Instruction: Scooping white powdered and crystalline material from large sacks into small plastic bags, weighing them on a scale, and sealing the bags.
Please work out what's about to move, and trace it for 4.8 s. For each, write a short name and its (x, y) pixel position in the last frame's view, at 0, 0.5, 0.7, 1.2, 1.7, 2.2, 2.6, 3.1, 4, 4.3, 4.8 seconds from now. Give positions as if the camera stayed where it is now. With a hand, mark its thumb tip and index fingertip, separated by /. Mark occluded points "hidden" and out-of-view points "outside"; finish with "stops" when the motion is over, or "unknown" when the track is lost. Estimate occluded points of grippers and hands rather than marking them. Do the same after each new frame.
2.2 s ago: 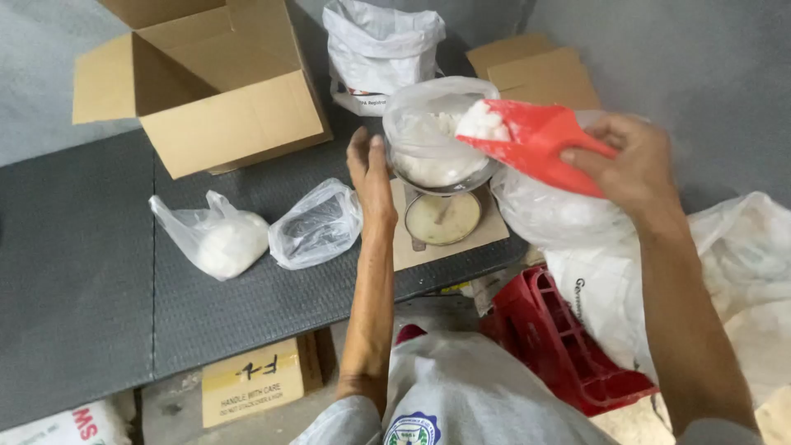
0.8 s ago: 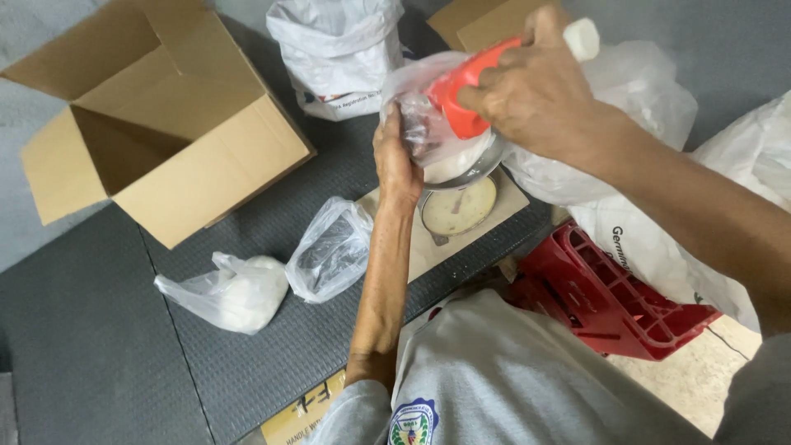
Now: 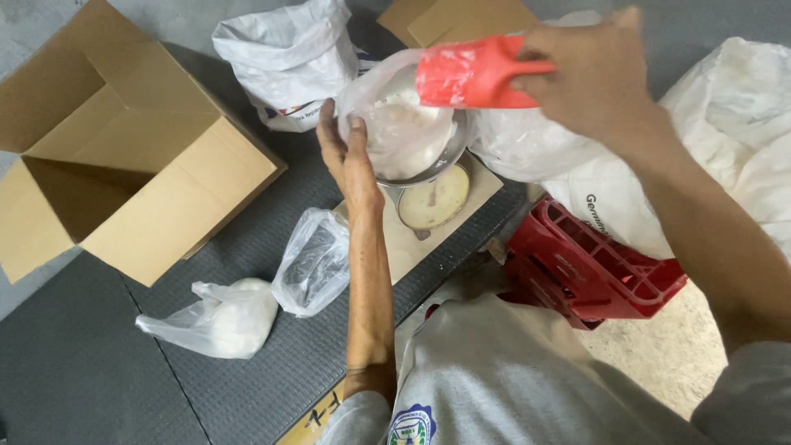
red plastic scoop: (480, 74) outside outside (698, 167) (712, 205) (695, 207) (700, 206) (688, 199) (736, 193) (776, 180) (789, 132)
left hand: (357, 121)/(329, 102) (451, 123)/(411, 102) (609, 132)/(594, 102) (669, 212)/(641, 169) (661, 213)/(644, 173) (688, 207)/(676, 162) (694, 203)/(678, 161) (693, 203)/(680, 164) (688, 200)/(674, 160) (677, 198)/(670, 157) (691, 202)/(674, 166)
right hand: (514, 80)/(517, 58) outside outside (716, 182)/(726, 169) (721, 237)/(714, 215) (730, 213)/(720, 201) (718, 218)/(710, 196) (701, 208)/(698, 193) (771, 211)/(783, 200) outside outside

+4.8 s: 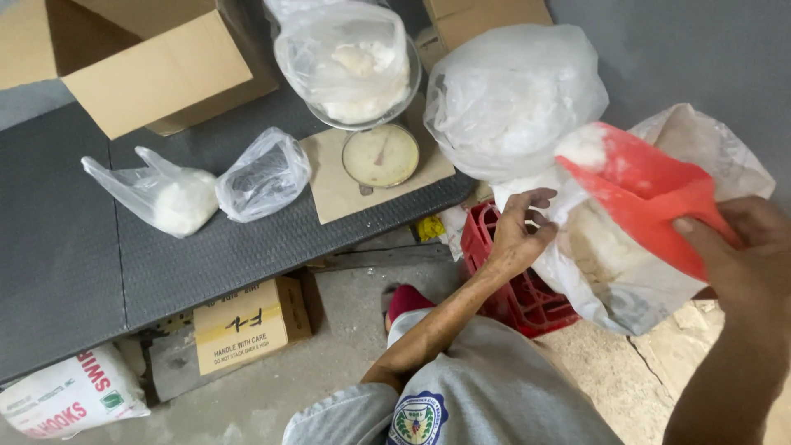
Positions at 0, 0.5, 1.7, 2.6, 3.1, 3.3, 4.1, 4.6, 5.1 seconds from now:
red plastic scoop: (643, 192) (462, 94) (336, 43) (356, 50) (406, 50) (471, 81) (603, 252) stops
left hand: (553, 231)/(552, 194) (357, 150)/(340, 130) (288, 51)/(304, 50) (293, 56)/(306, 45) (277, 66)/(257, 40) (301, 81)/(265, 52) (619, 235)/(644, 221) (655, 205)/(645, 196) (665, 253)/(695, 216)
right hand: (681, 218)/(707, 208) (487, 100)/(500, 81) (333, 21)/(337, 25) (361, 40)/(360, 47) (424, 72)/(439, 56) (501, 108)/(516, 98) (664, 257)/(673, 244) (700, 206)/(664, 189) (710, 196)/(717, 181)

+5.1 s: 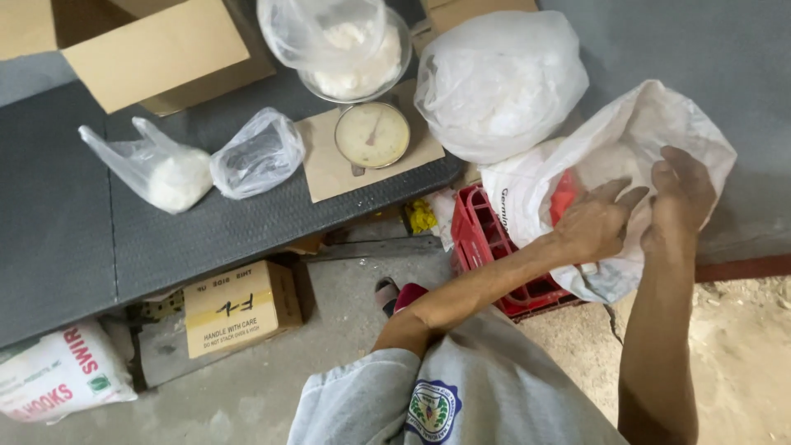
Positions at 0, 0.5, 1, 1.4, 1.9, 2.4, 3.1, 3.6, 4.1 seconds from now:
clear plastic bag of white powder: (336, 44) (336, 44) (336, 44) (359, 74) (350, 55) (326, 87) (345, 56) (316, 26) (316, 15)
left hand: (620, 230)/(647, 193) (521, 177)/(526, 128) (299, 40)/(227, 8) (318, 50)/(329, 48) (308, 32)/(322, 23) (294, 66)/(306, 60) (293, 33)/(303, 25) outside outside
right hand: (659, 171)/(666, 157) (539, 141)/(569, 97) (370, 50)/(403, 28) (391, 43)/(393, 39) outside (341, 64)/(332, 55) outside unknown

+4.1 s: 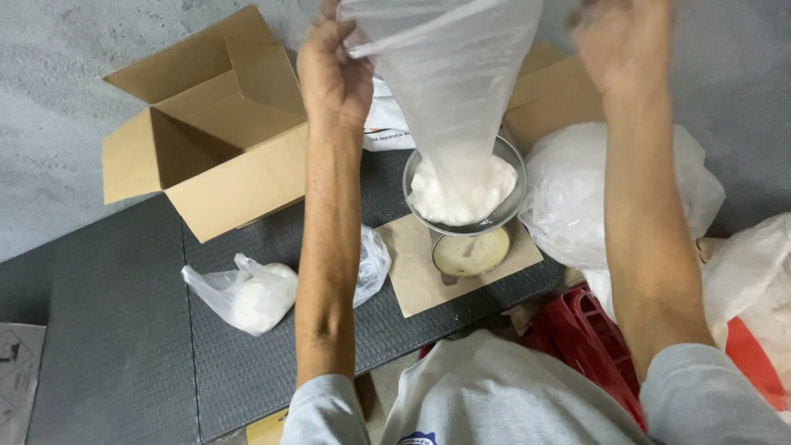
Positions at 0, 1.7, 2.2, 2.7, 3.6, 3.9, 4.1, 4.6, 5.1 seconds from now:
clear plastic bag of white powder: (460, 142) (453, 157) (450, 151) (442, 159) (448, 162) (442, 164) (457, 164) (456, 177) (456, 187)
left hand: (344, 23)/(339, 0) (468, 24)/(434, 18) (336, 84)/(270, 8) (362, 36)/(374, 50) (405, 25)/(415, 38) (423, 17)/(433, 33) (476, 10)/(482, 26) (442, 192)/(388, 118) (465, 203)/(436, 174)
right hand: outside (492, 31)/(488, 27) (512, 16)/(511, 28) (464, 53)/(441, 22) (479, 98)/(513, 34) (444, 234)/(451, 138) (427, 217)/(453, 143) (454, 151)/(456, 149) (439, 161)/(445, 144)

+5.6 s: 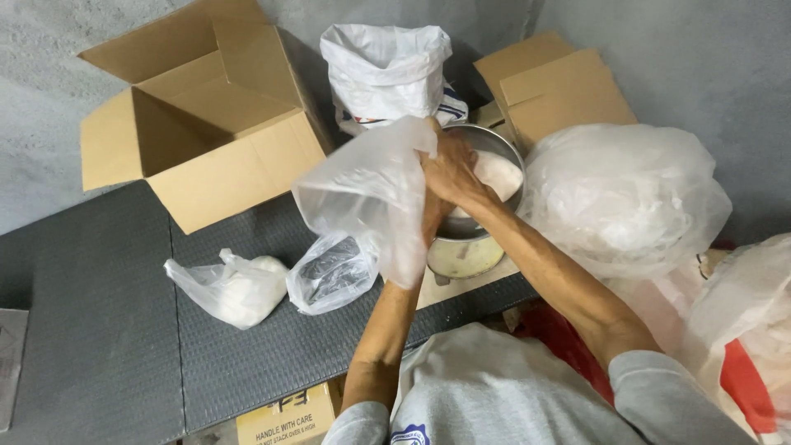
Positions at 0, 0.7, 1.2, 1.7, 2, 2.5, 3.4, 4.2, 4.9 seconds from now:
clear plastic bag of white powder: (476, 179) (473, 188) (477, 191) (476, 198) (469, 200) (471, 202) (463, 198) (472, 205) (488, 200)
left hand: (454, 161)/(448, 148) (477, 173)/(473, 168) (471, 164)/(470, 187) (469, 165)/(463, 186) (475, 184)/(474, 173) (461, 177)/(464, 171) (461, 199)/(461, 192) (462, 203)/(467, 183) (465, 174)/(461, 166)
right hand: (420, 150)/(429, 121) outside (612, 92)/(634, 57) (510, 173)/(512, 171) (580, 165)/(568, 168) (429, 276)/(425, 251) (456, 300)/(454, 295) (427, 190)/(426, 184) (483, 161)/(481, 158)

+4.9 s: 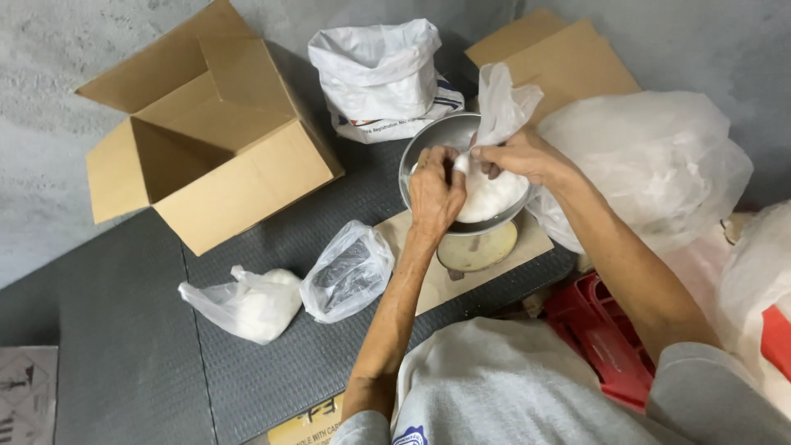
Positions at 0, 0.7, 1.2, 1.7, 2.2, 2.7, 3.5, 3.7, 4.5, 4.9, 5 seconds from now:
clear plastic bag of white powder: (484, 189) (474, 185) (456, 179) (465, 188) (458, 194) (464, 196) (473, 193) (465, 186) (462, 192) (447, 175) (437, 167)
left hand: (459, 166)/(454, 158) (448, 162)/(455, 154) (442, 163)/(444, 157) (456, 154)/(450, 149) (448, 167)/(455, 162) (458, 174)/(454, 165) (468, 177)/(459, 167) (453, 162)/(450, 153) (448, 165)/(442, 156) (405, 185)/(399, 174) (403, 190)/(387, 178)
right hand: (476, 151)/(474, 148) (490, 143)/(494, 118) (454, 180)/(451, 158) (466, 154)/(471, 149) (461, 157)/(460, 149) (464, 166)/(461, 160) (465, 160)/(470, 158) (471, 163)/(477, 159) (456, 186)/(462, 158) (450, 148)/(455, 141) (449, 140)/(451, 129)

